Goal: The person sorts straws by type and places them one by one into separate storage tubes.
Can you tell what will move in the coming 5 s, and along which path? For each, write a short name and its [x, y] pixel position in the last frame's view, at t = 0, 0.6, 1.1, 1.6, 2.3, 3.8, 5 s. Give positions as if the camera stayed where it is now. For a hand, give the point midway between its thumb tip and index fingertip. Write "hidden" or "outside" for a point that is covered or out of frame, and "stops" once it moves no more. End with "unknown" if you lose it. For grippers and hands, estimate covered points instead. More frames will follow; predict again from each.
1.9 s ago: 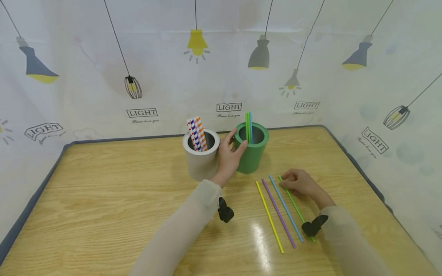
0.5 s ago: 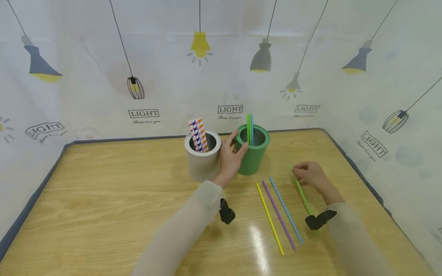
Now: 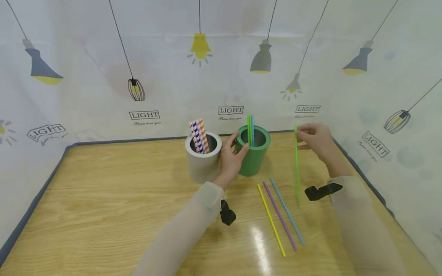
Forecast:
green plastic straw: [297, 161] [284, 108] [272, 112] [265, 122] [259, 130] [255, 130] [255, 130]
right hand: [292, 132] [289, 89] [278, 91] [267, 107] [258, 121] [266, 135] [273, 181]

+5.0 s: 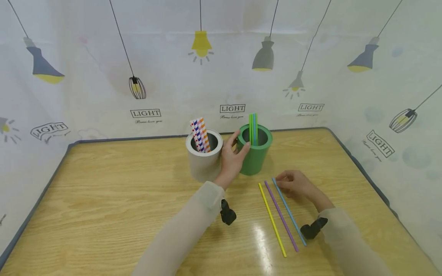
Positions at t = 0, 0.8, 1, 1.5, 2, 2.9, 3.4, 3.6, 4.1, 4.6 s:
blue plastic straw: [289, 211] [286, 211] [288, 211] [290, 210] [291, 209] [290, 180] [287, 150] [286, 136] [280, 106] [271, 113]
right hand: [274, 180] [274, 181] [274, 182] [275, 182] [276, 182] [281, 150] [284, 124] [285, 110] [286, 84] [276, 94]

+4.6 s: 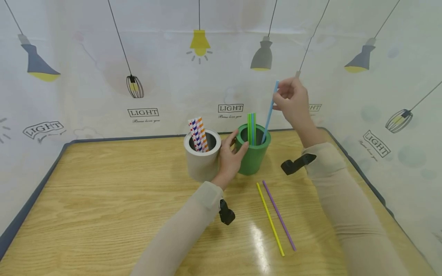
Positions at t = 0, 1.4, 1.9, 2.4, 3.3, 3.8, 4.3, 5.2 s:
blue plastic straw: [270, 113] [260, 129] stops
right hand: [274, 94] [260, 122] [259, 122] [267, 131] [270, 170] [269, 183] [266, 186] [265, 187]

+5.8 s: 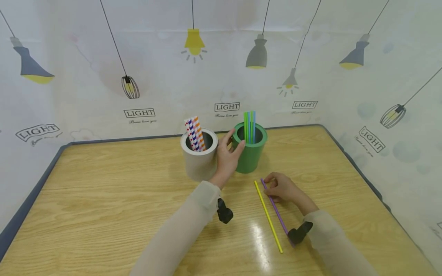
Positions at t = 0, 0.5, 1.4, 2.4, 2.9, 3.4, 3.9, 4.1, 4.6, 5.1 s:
purple plastic straw: [277, 212] [278, 211] [282, 195] [277, 138] [267, 108] [263, 112] [261, 121] [260, 124] [258, 126] [256, 127]
right hand: [263, 184] [265, 184] [270, 168] [275, 114] [269, 86] [264, 93] [261, 110] [260, 114] [258, 119] [257, 120]

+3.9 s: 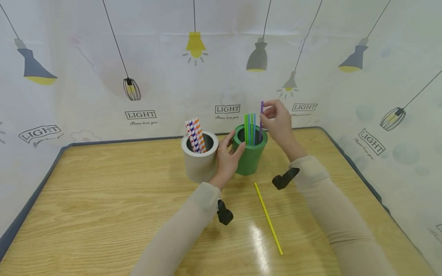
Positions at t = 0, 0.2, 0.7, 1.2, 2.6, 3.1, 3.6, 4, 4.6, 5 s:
right hand: [261, 112] [261, 116] [259, 121] [257, 122] [263, 173] [256, 186] stops

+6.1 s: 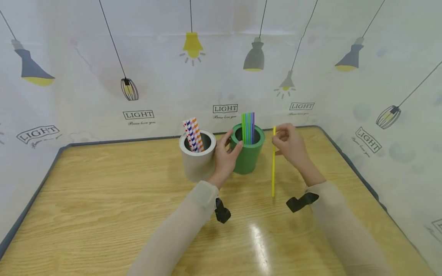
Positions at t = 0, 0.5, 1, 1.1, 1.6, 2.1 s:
yellow plastic straw: [274, 162] [274, 122] [266, 103] [264, 107] [259, 121] [258, 127]
right hand: [273, 135] [277, 95] [270, 80] [268, 84] [260, 108] [259, 118]

